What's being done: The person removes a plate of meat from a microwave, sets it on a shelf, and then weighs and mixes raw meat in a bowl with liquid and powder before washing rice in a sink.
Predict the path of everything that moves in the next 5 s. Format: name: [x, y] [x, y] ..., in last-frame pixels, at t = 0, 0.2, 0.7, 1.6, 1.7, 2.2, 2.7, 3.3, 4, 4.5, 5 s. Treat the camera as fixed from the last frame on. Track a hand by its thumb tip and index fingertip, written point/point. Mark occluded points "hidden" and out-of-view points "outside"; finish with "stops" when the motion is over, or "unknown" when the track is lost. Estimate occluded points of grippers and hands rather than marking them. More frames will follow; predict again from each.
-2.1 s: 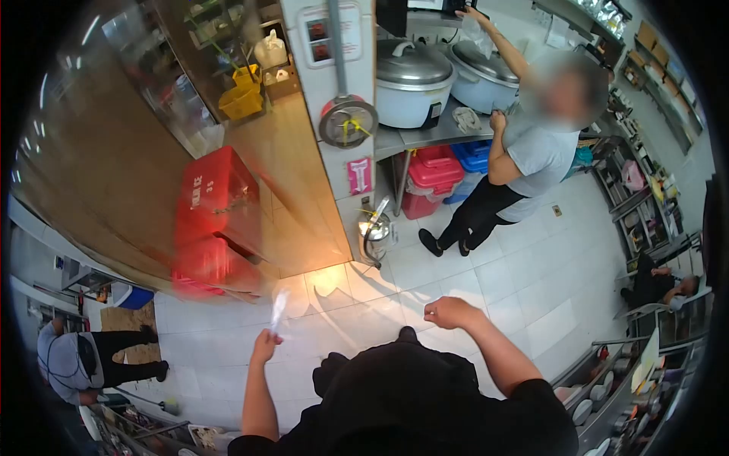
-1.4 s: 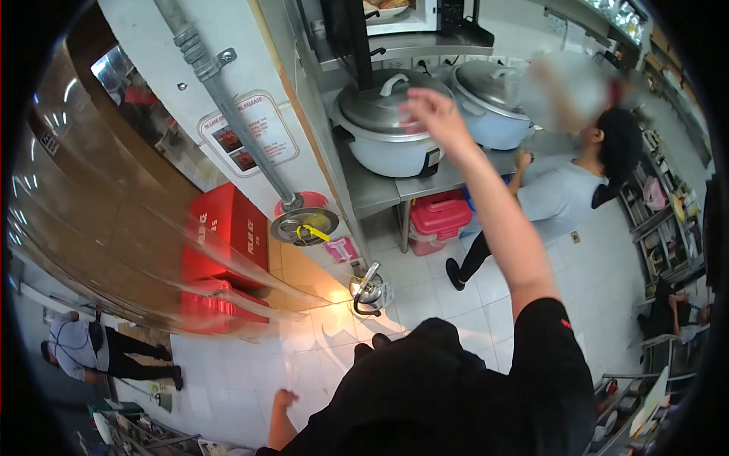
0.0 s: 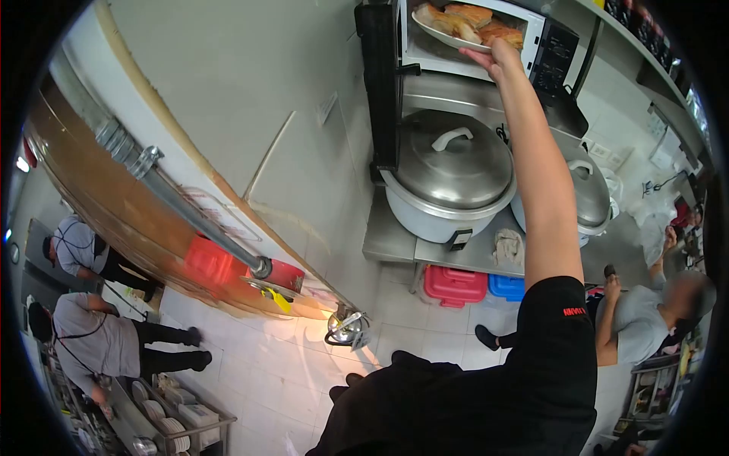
white plate of cooked pork slabs: [465, 27] [474, 41] [500, 311] [133, 411] [125, 408] [100, 397] [86, 389] [75, 378] [74, 375] [73, 372] [71, 363]
clear plastic bag: hidden hidden hidden outside outside [171, 448] [83, 407] hidden hidden [59, 389] [62, 381]
left hand: [308, 428]/[307, 429] [310, 433]/[309, 433] [290, 452]/[288, 450] outside outside [178, 447]/[177, 446] [92, 420]/[90, 419] unknown
right hand: [486, 42]/[482, 39] [504, 64]/[497, 60] [544, 340]/[545, 314] [163, 402]/[157, 386] [150, 395]/[144, 381] [113, 383]/[111, 376] [94, 374]/[94, 371] [82, 363]/[82, 365] [81, 360]/[82, 362] [82, 358]/[83, 360] [82, 351]/[83, 352]

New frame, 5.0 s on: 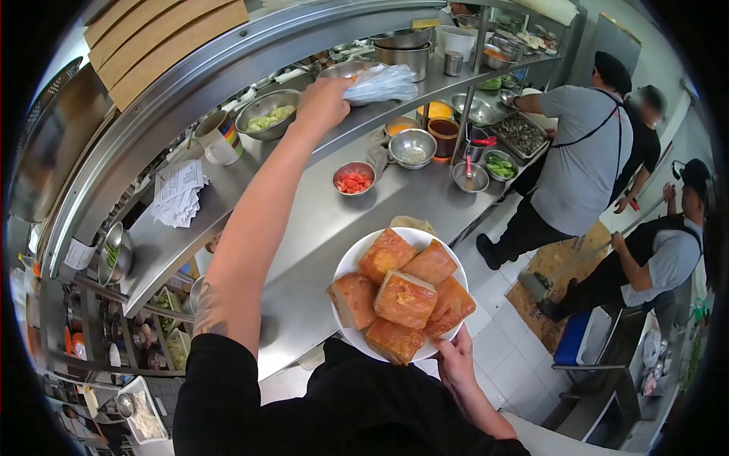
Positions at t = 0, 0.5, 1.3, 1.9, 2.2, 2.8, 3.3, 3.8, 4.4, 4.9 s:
white plate of cooked pork slabs: [401, 295] [403, 290] [398, 296] [388, 298] [383, 299] [354, 301] [202, 300] [158, 258] [157, 222] [153, 223]
clear plastic bag: [379, 85] [306, 102] [243, 106] [200, 141] [181, 159] [216, 153] [135, 325] [90, 276] stops
steel bowl of sliced pale green vegetables: [270, 115] [258, 114] [297, 113] stops
white mug with colored stripes: [219, 138] [219, 138] [223, 148] [237, 132] [219, 130] [219, 130] hidden hidden hidden hidden
stack of paper receipts: [179, 193] [179, 193] [179, 193] [179, 193] [179, 193] [218, 176] [217, 160] stops
left hand: [341, 101]/[350, 88] [283, 132]/[280, 118] [226, 131]/[205, 118] [241, 116]/[208, 110] [180, 191]/[164, 178] [204, 191]/[192, 170] [138, 346]/[136, 337] [104, 290]/[101, 281] [104, 283]/[103, 277] [104, 287]/[100, 275]
right hand: [436, 341]/[442, 312] [441, 335]/[447, 306] [437, 340]/[442, 312] [430, 339]/[435, 309] [428, 338]/[431, 309] [402, 349]/[404, 316] [235, 358]/[232, 320] [164, 295]/[170, 275] [158, 254]/[164, 247] [153, 255]/[165, 249]

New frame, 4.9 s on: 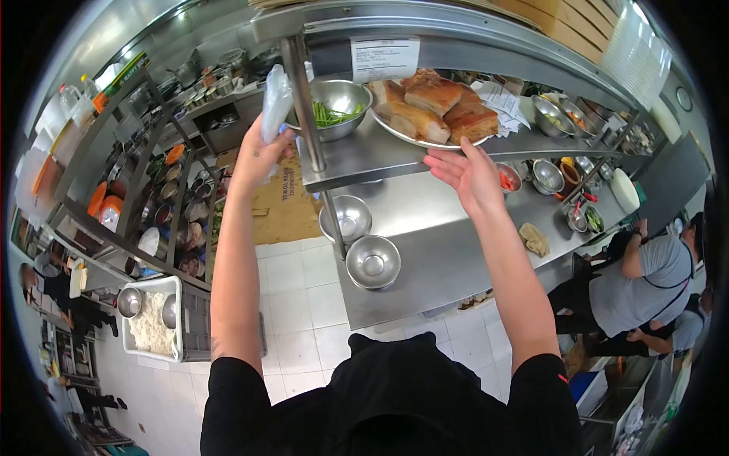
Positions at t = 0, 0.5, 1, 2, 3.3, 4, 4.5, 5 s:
clear plastic bag: [276, 105] [289, 328] [495, 359] outside [572, 451] [618, 422] [626, 423] [622, 440]
left hand: [292, 131]/[287, 116] [297, 333]/[301, 345] [477, 370]/[474, 361] outside [545, 452]/[539, 449] [616, 419]/[611, 422] [616, 416]/[616, 414] [513, 373]/[510, 373]
right hand: [465, 139]/[456, 142] [469, 322]/[471, 324] [471, 383]/[465, 366] outside [586, 445]/[583, 445] [611, 425]/[606, 420] [614, 429]/[621, 422] [616, 438]/[613, 439]

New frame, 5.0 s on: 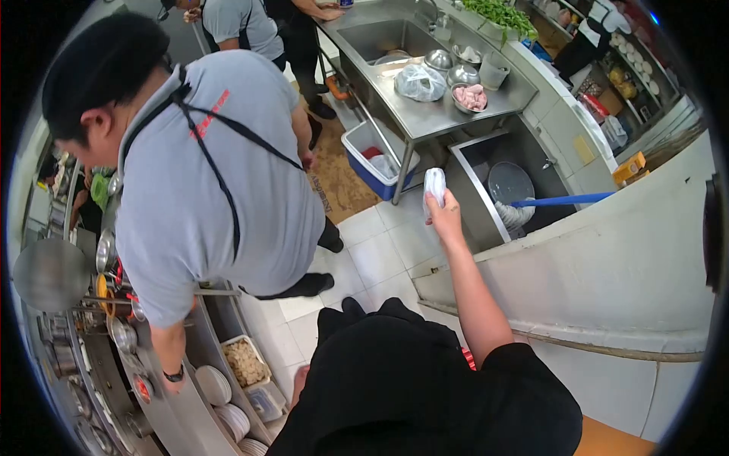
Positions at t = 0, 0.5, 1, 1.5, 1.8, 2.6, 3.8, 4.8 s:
clear plastic bag: [434, 189] [433, 117] [414, 122] hidden hidden hidden hidden hidden
left hand: [305, 364]/[306, 363] [278, 388]/[280, 386] [347, 432]/[348, 432] outside outside outside outside outside
right hand: [427, 192]/[428, 192] [423, 118]/[430, 124] [404, 167]/[425, 169] [320, 371]/[313, 364] [300, 431]/[293, 427] outside outside outside

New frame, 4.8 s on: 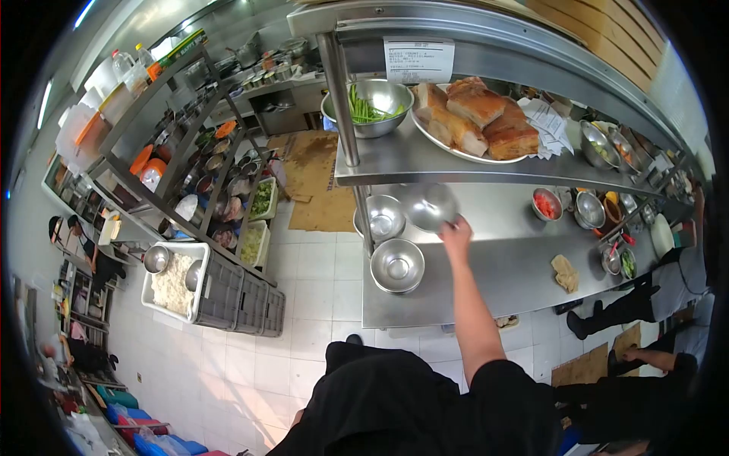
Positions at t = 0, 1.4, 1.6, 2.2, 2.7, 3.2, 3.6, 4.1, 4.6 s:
steel mixing bowl: [432, 207] [341, 268] [297, 234] [270, 227] [253, 234] [245, 229] [244, 230] [248, 228] [237, 208]
handful of raw meat pieces: hidden [221, 234] [221, 234] [225, 232] [227, 235] [226, 234] [222, 227] [243, 217] [232, 203]
left hand: [307, 397]/[309, 398] [254, 273]/[255, 272] [246, 230]/[242, 231] [230, 234]/[224, 236] [232, 237]/[227, 238] [223, 232]/[223, 235] [215, 225]/[217, 226] [242, 219]/[239, 219] [225, 200]/[223, 200]
right hand: [446, 225]/[447, 220] [344, 277]/[351, 267] [304, 237]/[311, 234] [277, 222]/[278, 221] [260, 230]/[262, 228] [253, 227]/[255, 222] [251, 229]/[255, 223] [254, 228]/[256, 223] [246, 204]/[248, 199]

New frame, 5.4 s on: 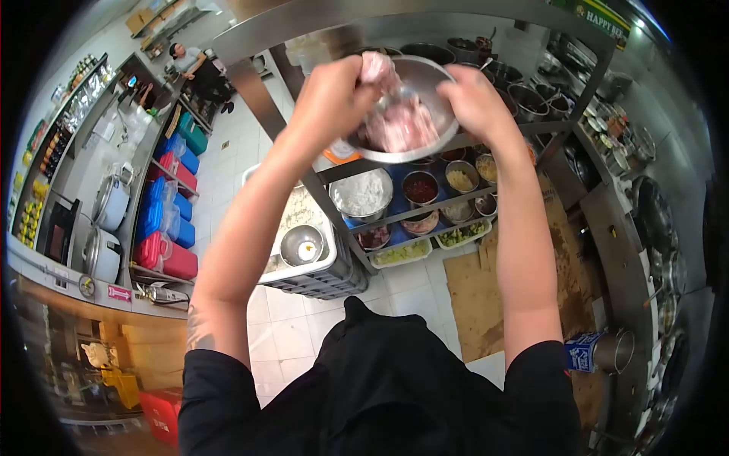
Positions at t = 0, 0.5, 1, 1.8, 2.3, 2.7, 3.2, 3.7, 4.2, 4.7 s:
steel mixing bowl: [404, 109] [360, 76] [359, 77] [362, 76] [365, 78] [365, 78] [368, 83] [367, 77] [372, 78] [372, 73]
handful of raw meat pieces: [398, 123] [353, 76] [351, 78] [359, 79] [359, 83] [357, 82] [361, 90] [354, 79] [361, 79] [367, 92]
left hand: [379, 81]/[370, 77] [347, 40]/[343, 38] [353, 26]/[352, 34] [363, 87]/[366, 80] [351, 52]/[358, 40] [349, 52]/[356, 46] [365, 89]/[367, 88] [369, 31]/[367, 37] [358, 35]/[362, 36] [321, 52]/[338, 45]
right hand: [444, 91]/[435, 92] [390, 62]/[393, 78] [402, 38]/[408, 56] [395, 59]/[397, 55] [399, 63]/[400, 58] [400, 64]/[402, 57] [398, 68]/[397, 56] [402, 64]/[401, 54] [418, 54]/[419, 50] [405, 72]/[407, 72]

